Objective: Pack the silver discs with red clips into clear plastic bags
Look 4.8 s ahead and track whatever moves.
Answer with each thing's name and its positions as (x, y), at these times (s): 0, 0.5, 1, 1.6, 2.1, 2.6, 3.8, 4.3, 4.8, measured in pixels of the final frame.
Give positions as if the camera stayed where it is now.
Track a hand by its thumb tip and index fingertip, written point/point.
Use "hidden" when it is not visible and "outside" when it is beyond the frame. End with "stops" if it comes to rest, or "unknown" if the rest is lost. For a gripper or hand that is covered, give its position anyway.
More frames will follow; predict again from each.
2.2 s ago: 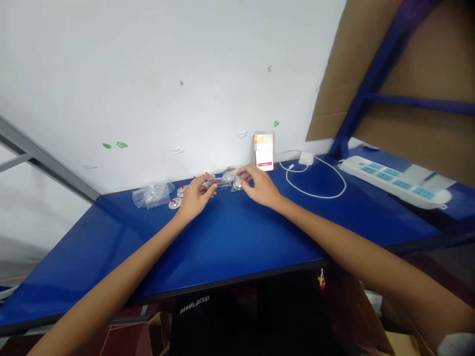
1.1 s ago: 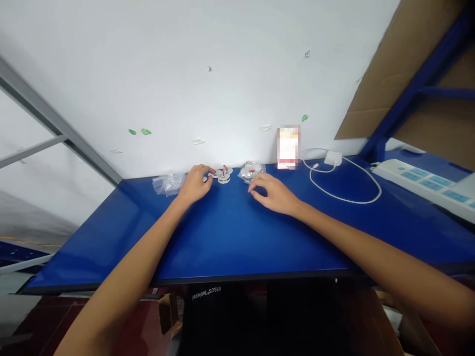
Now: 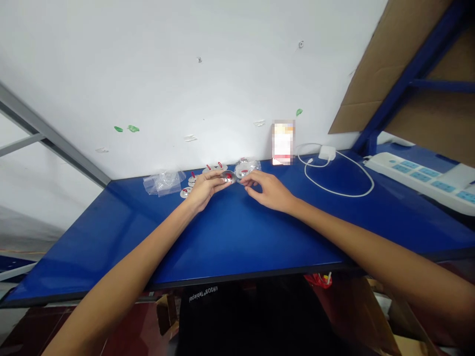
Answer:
silver disc with red clip: (228, 177) (240, 188) (243, 193) (241, 191) (236, 203) (237, 202) (232, 200) stops
silver disc with red clip: (219, 178) (219, 178) (219, 178) (220, 179) (218, 182) (223, 188) (243, 202) stops
clear plastic bag: hidden hidden hidden hidden hidden hidden (170, 180) (164, 181) (200, 171)
left hand: (229, 180)/(230, 175) (242, 186)/(245, 185) (215, 172)/(221, 171) (217, 180)/(224, 176) (219, 180)/(224, 178) (226, 184)/(228, 184) (174, 180)/(172, 172) (158, 169)/(158, 167) (191, 158)/(188, 156)
right hand: (248, 189)/(241, 186) (247, 189)/(247, 191) (248, 192)/(245, 192) (246, 191)/(242, 193) (239, 204)/(239, 199) (241, 201)/(237, 202) (248, 195)/(243, 199) (247, 196)/(243, 200) (242, 190)/(239, 187)

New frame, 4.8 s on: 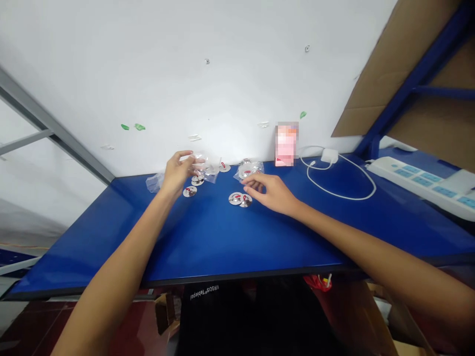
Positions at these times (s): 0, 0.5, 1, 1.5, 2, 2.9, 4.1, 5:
silver disc with red clip: (235, 199) (235, 199) (235, 199) (235, 199) (235, 199) (235, 199) (235, 197) (240, 183)
clear plastic bag: (204, 170) (234, 180) (242, 176) (242, 176) (218, 169) (241, 170) (254, 178) (249, 189)
left hand: (196, 157)/(192, 154) (225, 165)/(221, 163) (234, 173)/(223, 166) (236, 176)/(228, 174) (211, 162)/(209, 168) (232, 174)/(227, 175) (238, 200)/(245, 195) (237, 186)/(234, 185)
right hand: (246, 189)/(242, 186) (243, 186)/(241, 188) (250, 176)/(252, 179) (254, 176)/(242, 180) (280, 161)/(276, 155) (265, 168)/(267, 167) (262, 181)/(259, 180) (257, 194)/(243, 185)

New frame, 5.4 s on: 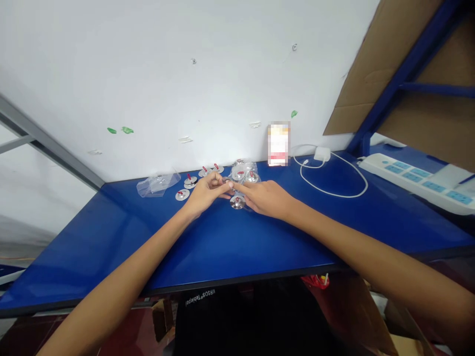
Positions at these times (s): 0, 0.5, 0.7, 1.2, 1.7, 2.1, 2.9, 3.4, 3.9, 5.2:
silver disc with red clip: (230, 185) (234, 180) hidden hidden hidden hidden (252, 194) (252, 196) (251, 205) (245, 212)
silver disc with red clip: (237, 203) (237, 203) (237, 203) (237, 203) (237, 203) (237, 203) (239, 202) (235, 196) (228, 173) (242, 195)
clear plastic bag: (240, 192) (239, 189) (243, 194) (241, 192) (241, 194) (243, 195) (252, 190) (253, 192) (251, 200) (245, 208)
left hand: (234, 184)/(223, 186) (231, 183)/(231, 180) (238, 199)/(245, 198) (235, 197)/(235, 201) (237, 195)/(237, 200) (239, 205)/(242, 199) (238, 206)/(245, 198) (234, 193)/(234, 195) (228, 176)/(220, 169) (242, 186)/(239, 185)
right hand: (249, 197)/(230, 184) (244, 195)/(240, 185) (246, 197)/(240, 186) (246, 192)/(242, 187) (245, 193)/(244, 194) (245, 191)/(244, 192) (249, 180)/(253, 182) (251, 179)/(254, 182) (246, 195)/(249, 196) (241, 202)/(242, 201)

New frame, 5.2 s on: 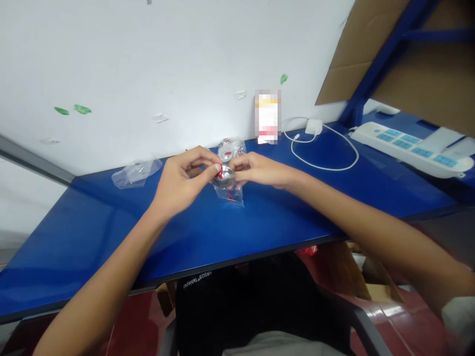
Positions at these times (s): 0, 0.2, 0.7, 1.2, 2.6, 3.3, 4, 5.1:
silver disc with red clip: (225, 177) (225, 179) (229, 187) (230, 192) (215, 175) hidden hidden hidden
clear plastic bag: (231, 191) (231, 191) (232, 192) (231, 192) (219, 176) (216, 171) (223, 172) (224, 174)
left hand: (225, 166)/(222, 166) (227, 168)/(224, 167) (230, 184)/(231, 181) (235, 204)/(242, 196) (215, 167)/(208, 163) (200, 151)/(192, 141) (216, 166)/(215, 168) (214, 167)/(220, 166)
right hand: (226, 184)/(227, 184) (226, 185)/(225, 185) (226, 187)/(227, 188) (224, 189)/(227, 191) (223, 164)/(214, 187) (219, 178)/(207, 178) (223, 165)/(222, 165) (224, 163)/(224, 153)

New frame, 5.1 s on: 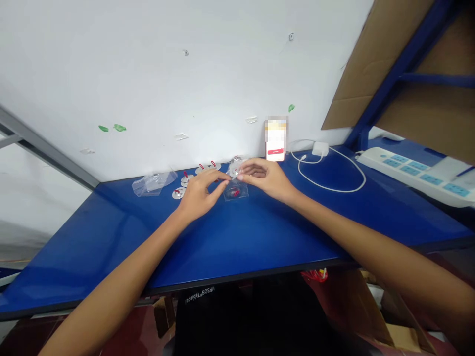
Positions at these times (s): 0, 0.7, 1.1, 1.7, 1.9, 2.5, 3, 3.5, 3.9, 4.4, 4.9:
clear plastic bag: (236, 189) (236, 191) (237, 189) (235, 193) (236, 192) (236, 187) (236, 191) (242, 176) (244, 180) (240, 184) (242, 191)
left hand: (227, 182)/(232, 182) (227, 183)/(232, 181) (225, 179)/(229, 176) (232, 186)/(234, 183) (230, 183)/(231, 183) (225, 178)/(228, 180) (230, 186)/(231, 182) (229, 185)/(231, 181) (230, 188)/(232, 182) (231, 184)/(226, 171) (235, 190)/(240, 177)
right hand: (237, 179)/(237, 170) (238, 183)/(236, 183) (241, 179)/(239, 182) (238, 186)/(236, 187) (238, 183)/(239, 187) (241, 178)/(241, 181) (240, 181)/(244, 185) (248, 164)/(249, 166) (250, 166)/(249, 168) (242, 168)/(238, 159) (240, 177)/(235, 165)

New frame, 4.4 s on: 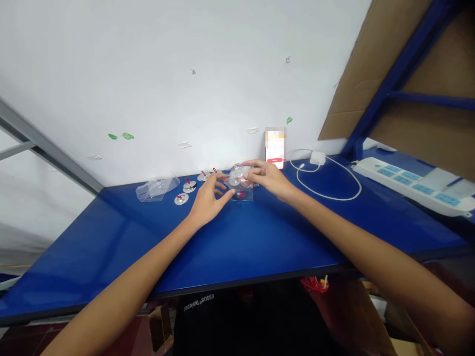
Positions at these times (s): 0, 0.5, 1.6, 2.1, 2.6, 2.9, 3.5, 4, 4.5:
clear plastic bag: (241, 191) (243, 198) (241, 197) (237, 192) (235, 201) (236, 191) (236, 200) (233, 198) (231, 192)
left hand: (233, 191)/(228, 178) (237, 197)/(242, 184) (237, 193)/(235, 188) (229, 184)/(231, 182) (231, 189)/(233, 189) (230, 189)/(233, 190) (232, 202)/(232, 205) (232, 202)/(235, 202) (235, 205)/(232, 198)
right hand: (243, 176)/(240, 167) (241, 185)/(237, 173) (242, 184)/(237, 165) (242, 184)/(238, 167) (239, 193)/(237, 190) (240, 190)/(236, 192) (242, 197)/(237, 195) (243, 205)/(236, 200) (241, 190)/(236, 193)

